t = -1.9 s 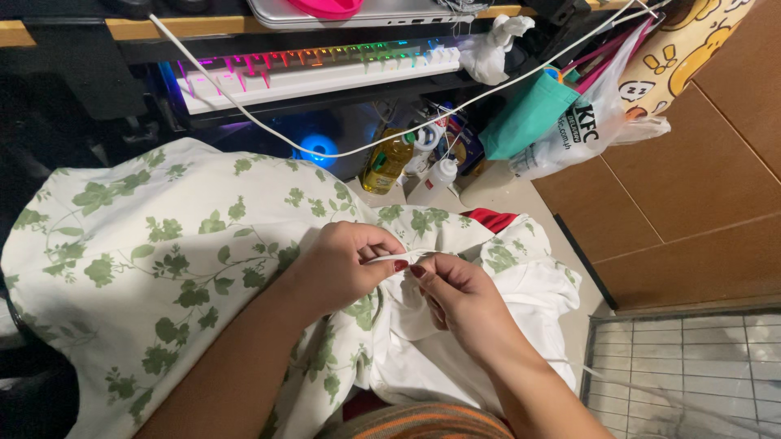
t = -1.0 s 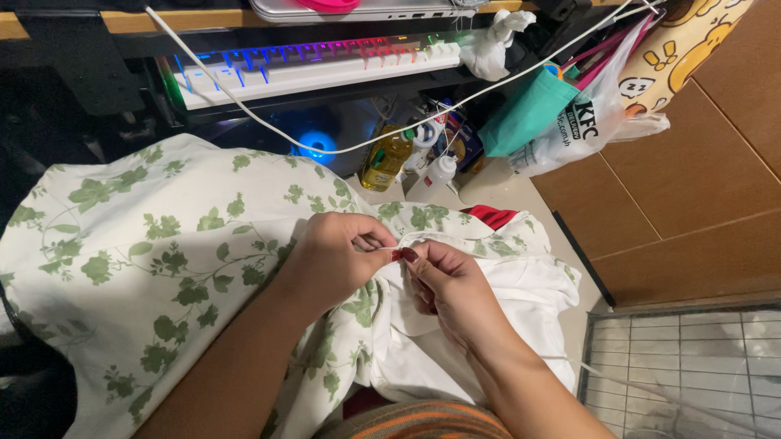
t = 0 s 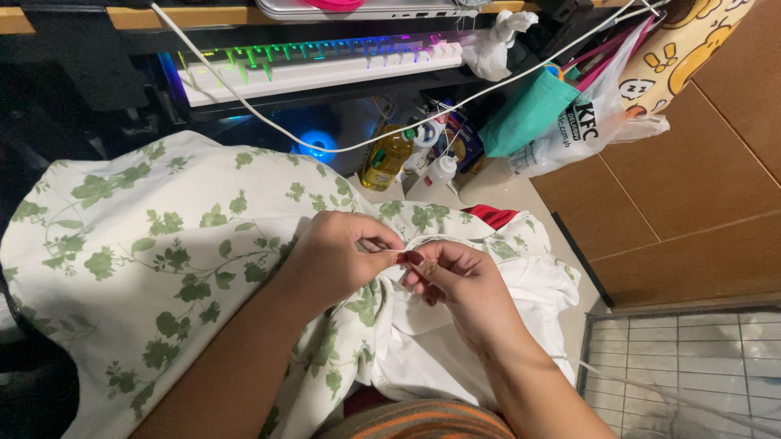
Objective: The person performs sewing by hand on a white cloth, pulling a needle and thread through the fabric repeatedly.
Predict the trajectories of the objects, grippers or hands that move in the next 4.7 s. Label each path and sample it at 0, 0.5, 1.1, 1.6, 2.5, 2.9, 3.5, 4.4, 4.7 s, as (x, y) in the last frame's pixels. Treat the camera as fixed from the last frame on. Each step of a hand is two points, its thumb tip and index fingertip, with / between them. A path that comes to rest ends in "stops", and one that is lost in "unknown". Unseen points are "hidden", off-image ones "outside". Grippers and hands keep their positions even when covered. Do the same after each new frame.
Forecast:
sewing needle with white thread: (405, 252) (411, 244) (419, 233) (415, 238) (535, 179) (499, 195) (427, 248) (406, 253) (411, 252)
right hand: (418, 259)/(409, 263) (427, 241)/(430, 233) (425, 225)/(426, 232) (428, 235)/(422, 233) (544, 185)/(536, 185) (512, 196)/(505, 191) (450, 257)/(433, 241) (435, 280)/(411, 261) (430, 267)/(415, 252)

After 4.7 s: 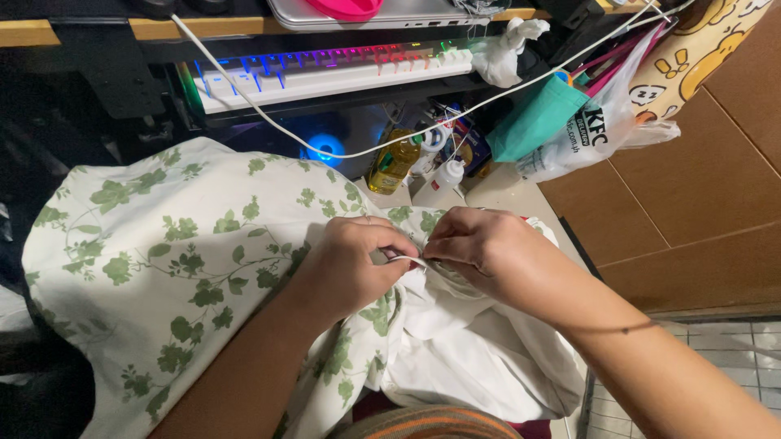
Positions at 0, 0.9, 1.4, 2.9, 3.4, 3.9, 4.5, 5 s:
sewing needle with white thread: (422, 257) (425, 262) (430, 257) (582, 211) (526, 238) (415, 270) (414, 265) (415, 259)
left hand: (411, 266)/(413, 253) (413, 268)/(417, 254) (412, 271)/(420, 253) (403, 261)/(412, 252) (413, 279)/(408, 271) (404, 271)/(406, 262) (400, 271)/(403, 259) (402, 266)/(404, 255)
right hand: (441, 271)/(426, 257) (440, 280)/(432, 262) (448, 264)/(441, 254) (589, 220)/(584, 217) (536, 241)/(529, 234) (436, 279)/(423, 279) (432, 269)/(423, 274) (431, 267)/(424, 272)

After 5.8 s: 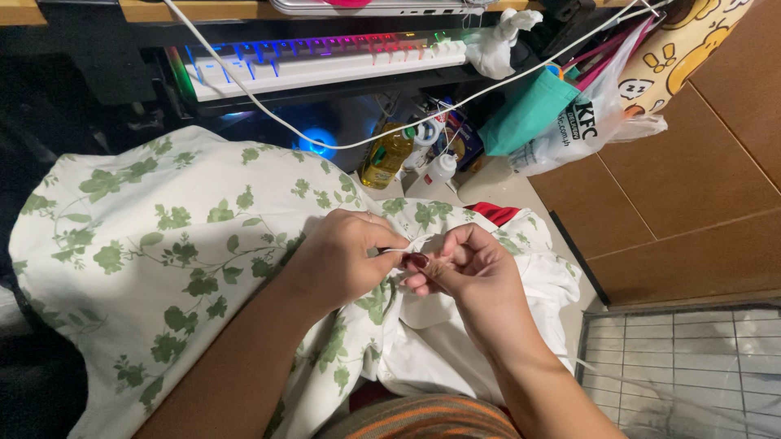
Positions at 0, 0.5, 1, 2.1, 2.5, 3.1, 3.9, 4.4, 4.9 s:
sewing needle with white thread: (408, 254) (414, 248) (419, 226) (416, 226) (517, 176) (498, 184) (420, 245) (413, 247) (402, 251)
right hand: (428, 260)/(438, 252) (429, 237)/(432, 222) (428, 223)/(425, 220) (420, 227)/(418, 227) (523, 178)/(519, 179) (509, 187)/(503, 186) (439, 256)/(428, 241) (439, 263)/(422, 247) (432, 273)/(411, 254)

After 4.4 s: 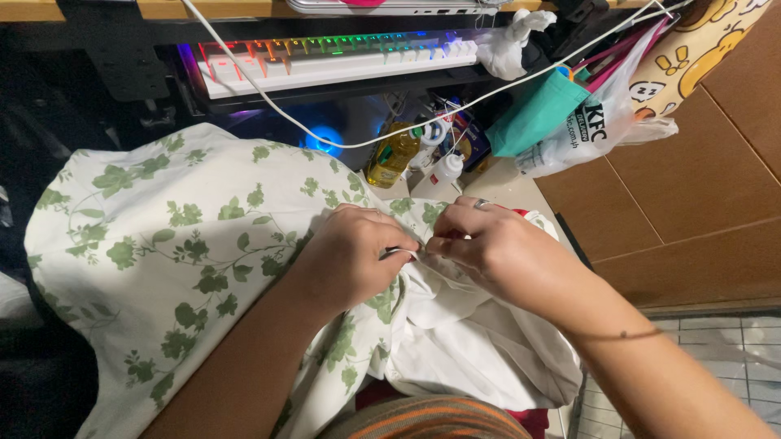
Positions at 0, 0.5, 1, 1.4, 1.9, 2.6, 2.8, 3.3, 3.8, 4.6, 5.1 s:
sewing needle with white thread: (423, 248) (412, 252) (411, 244) (409, 241) (409, 240) (414, 247) (417, 247) (486, 206) (568, 188) (424, 265) (418, 263)
left hand: (408, 257)/(410, 250) (403, 255)/(404, 249) (401, 252)/(406, 242) (402, 246)/(401, 240) (401, 244)/(403, 235) (401, 253)/(404, 246) (403, 255)/(408, 248) (407, 253)/(405, 248) (408, 250)/(404, 245) (400, 257)/(402, 252) (401, 258)/(401, 251)
right hand: (450, 263)/(433, 248) (443, 274)/(421, 254) (429, 258)/(419, 239) (434, 261)/(416, 231) (429, 270)/(414, 240) (433, 265)/(418, 252) (440, 258)/(428, 250) (510, 216)/(506, 210) (571, 194)/(565, 198) (443, 271)/(428, 268) (428, 264)/(423, 272)

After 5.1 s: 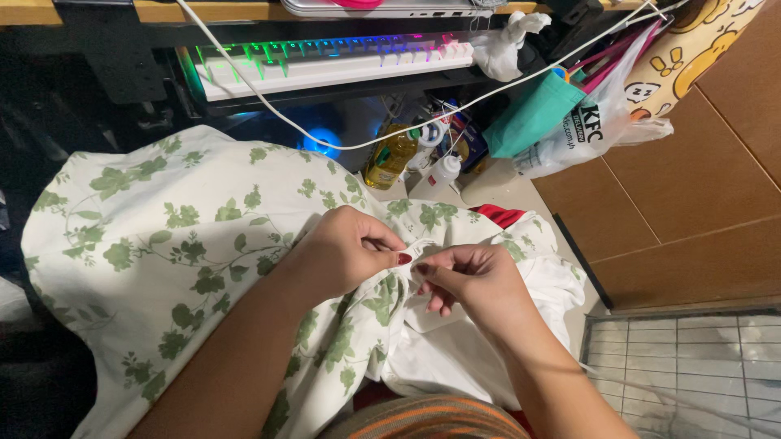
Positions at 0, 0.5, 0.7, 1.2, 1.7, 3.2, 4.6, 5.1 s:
sewing needle with white thread: (415, 265) (409, 262) (411, 258) (408, 250) (407, 247) (470, 197) (424, 223) (420, 232)
right hand: (425, 265)/(419, 273) (429, 264)/(420, 266) (431, 264)/(424, 257) (425, 249)/(432, 243) (422, 244)/(417, 237) (493, 199)/(486, 190) (440, 244)/(427, 222) (437, 249)/(423, 228)

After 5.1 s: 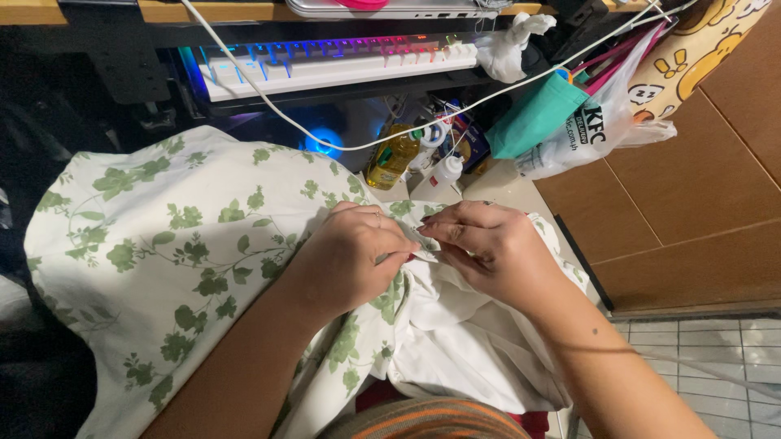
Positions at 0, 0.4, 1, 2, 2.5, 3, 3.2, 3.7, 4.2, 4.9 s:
sewing needle with white thread: (422, 232) (425, 231) (424, 239) (416, 239) (427, 239) (417, 249) (419, 251) (426, 249) (442, 220) (530, 151)
left hand: (408, 258)/(407, 255) (407, 258)/(411, 253) (407, 258)/(409, 253) (405, 251)/(407, 242) (403, 248)/(406, 242) (404, 255)/(406, 250) (404, 259)/(407, 254) (415, 281)/(411, 243) (417, 264)/(415, 249) (411, 259)/(413, 235)
right hand: (439, 249)/(425, 228) (445, 239)/(434, 223) (441, 239)/(435, 235) (433, 244)/(420, 231) (446, 246)/(426, 224) (438, 271)/(422, 255) (434, 265)/(425, 253) (444, 253)/(436, 243) (461, 218)/(454, 215) (538, 159)/(529, 160)

